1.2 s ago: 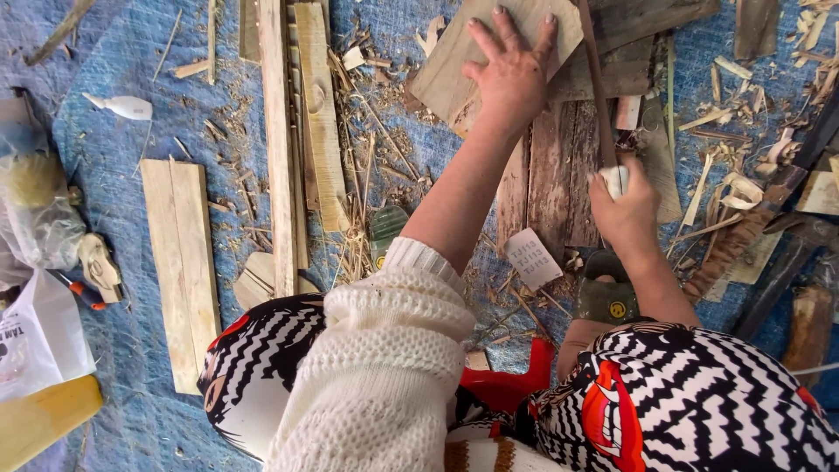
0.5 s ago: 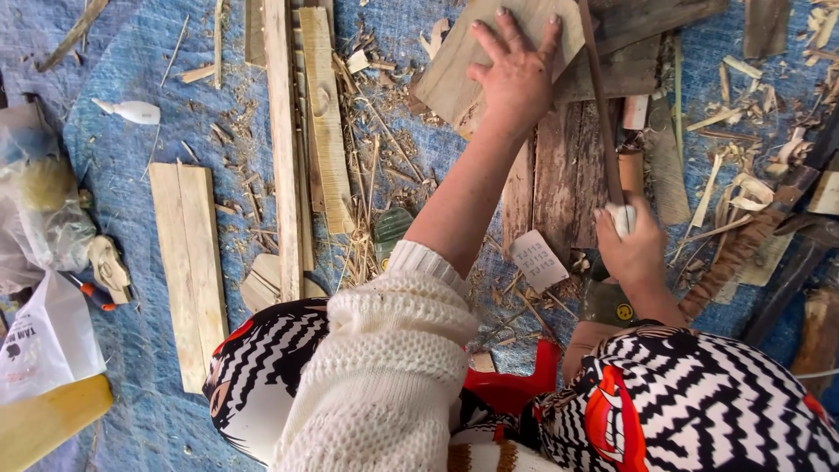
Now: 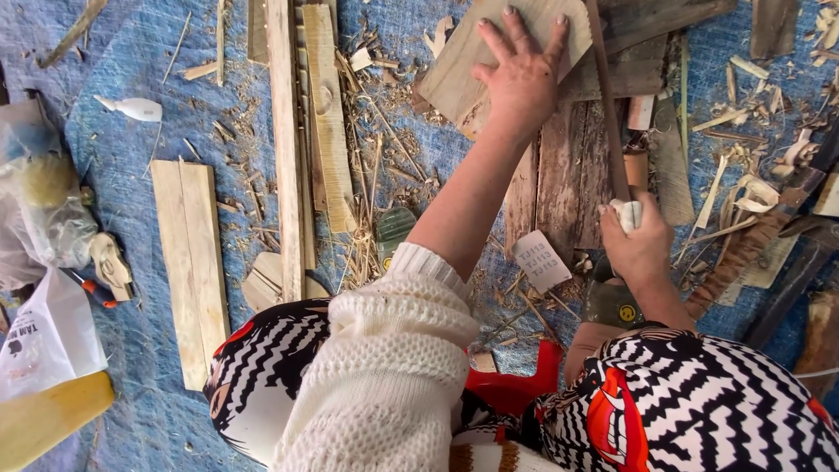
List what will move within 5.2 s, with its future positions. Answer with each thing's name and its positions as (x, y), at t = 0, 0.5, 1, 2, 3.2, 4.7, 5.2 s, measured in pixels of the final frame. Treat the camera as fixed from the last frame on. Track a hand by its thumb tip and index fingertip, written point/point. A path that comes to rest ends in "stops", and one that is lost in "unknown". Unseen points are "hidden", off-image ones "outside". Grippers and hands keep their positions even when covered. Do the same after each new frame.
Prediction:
hand saw with white-wrapped handle: (612, 131) (611, 136) (619, 130) (614, 129) (609, 99) (613, 130) (607, 124)
left hand: (529, 82)/(562, 14) (545, 95)/(564, 11) (539, 73)/(569, 11) (532, 69)/(565, 14) (538, 76)/(563, 12) (545, 77)/(567, 13) (537, 67)/(564, 11)
right hand: (606, 209)/(624, 192) (607, 212)/(626, 194) (615, 207)/(635, 189) (608, 205)/(627, 186) (605, 183)/(626, 163) (605, 205)/(624, 189) (600, 200)/(621, 184)

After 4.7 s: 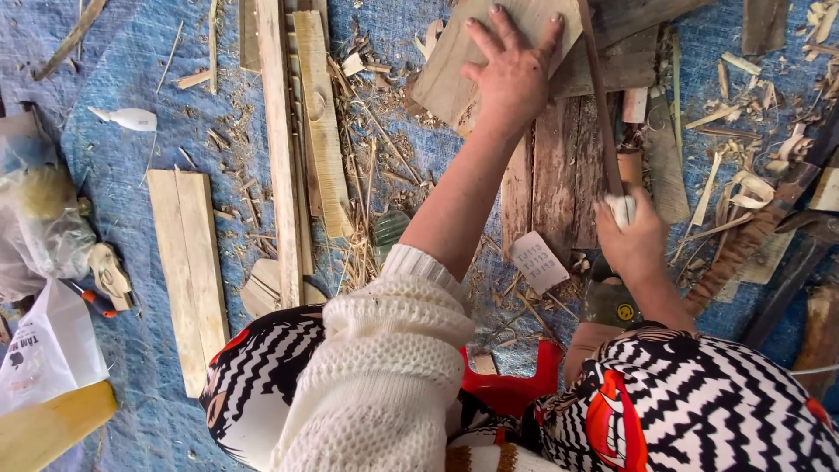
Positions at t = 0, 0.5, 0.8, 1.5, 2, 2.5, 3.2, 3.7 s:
hand saw with white-wrapped handle: (606, 128) (600, 122) (605, 80) (604, 122) (606, 112) (601, 103) (590, 63) (592, 62)
right hand: (599, 204)/(618, 187) (595, 199)/(615, 182) (599, 165)/(626, 141) (602, 196)/(624, 176) (602, 187)/(620, 172) (596, 180)/(617, 161) (588, 150)/(614, 128) (590, 151)/(612, 131)

